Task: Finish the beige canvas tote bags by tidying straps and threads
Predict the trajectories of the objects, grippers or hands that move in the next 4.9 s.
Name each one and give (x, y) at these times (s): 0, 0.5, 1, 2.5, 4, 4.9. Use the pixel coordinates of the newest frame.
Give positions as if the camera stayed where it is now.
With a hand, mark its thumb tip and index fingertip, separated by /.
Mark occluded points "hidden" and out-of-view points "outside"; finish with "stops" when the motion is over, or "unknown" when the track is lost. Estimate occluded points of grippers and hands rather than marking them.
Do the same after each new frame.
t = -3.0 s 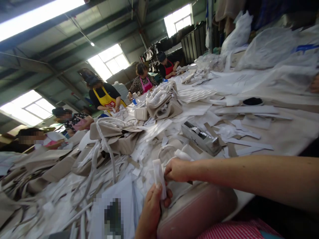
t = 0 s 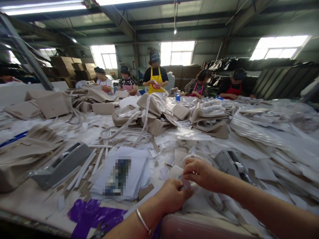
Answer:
beige tote bag: (205, 216) (205, 216) (204, 214) (212, 205) (205, 214) (205, 219)
right hand: (185, 179)/(185, 184) (187, 181)/(185, 185) (186, 179)/(184, 183) (184, 181)/(181, 181) (187, 186)/(184, 187) (188, 196)/(186, 195)

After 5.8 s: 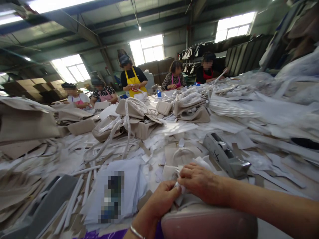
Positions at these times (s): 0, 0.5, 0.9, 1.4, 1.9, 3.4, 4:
beige tote bag: (202, 209) (208, 195) (205, 199) (202, 206) (196, 215) (197, 218) (199, 208)
white wrapping paper strip: (178, 184) (182, 180) (182, 181) (183, 181) (175, 184) (174, 182) (176, 176)
piece of clear tape: hidden hidden (257, 164) (246, 170) (177, 184) hidden hidden
left hand: (184, 188)/(185, 195) (182, 183)/(178, 191) unknown

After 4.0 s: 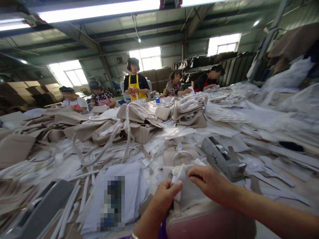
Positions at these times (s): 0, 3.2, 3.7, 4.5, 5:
beige tote bag: (202, 206) (198, 190) (193, 191) (189, 192) (190, 185)
white wrapping paper strip: (178, 177) (182, 162) hidden hidden hidden
left hand: (183, 185)/(182, 189) (169, 179)/(171, 179) unknown
right hand: (193, 178)/(191, 181) (235, 183)/(222, 187) unknown

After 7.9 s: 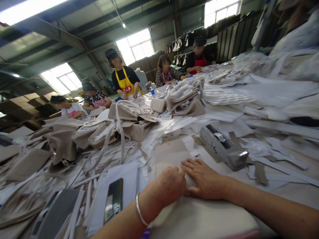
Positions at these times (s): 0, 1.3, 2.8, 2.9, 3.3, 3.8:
left hand: (185, 186)/(180, 185) (181, 185)/(179, 184) outside outside (116, 220)/(102, 205) (111, 219)/(100, 194)

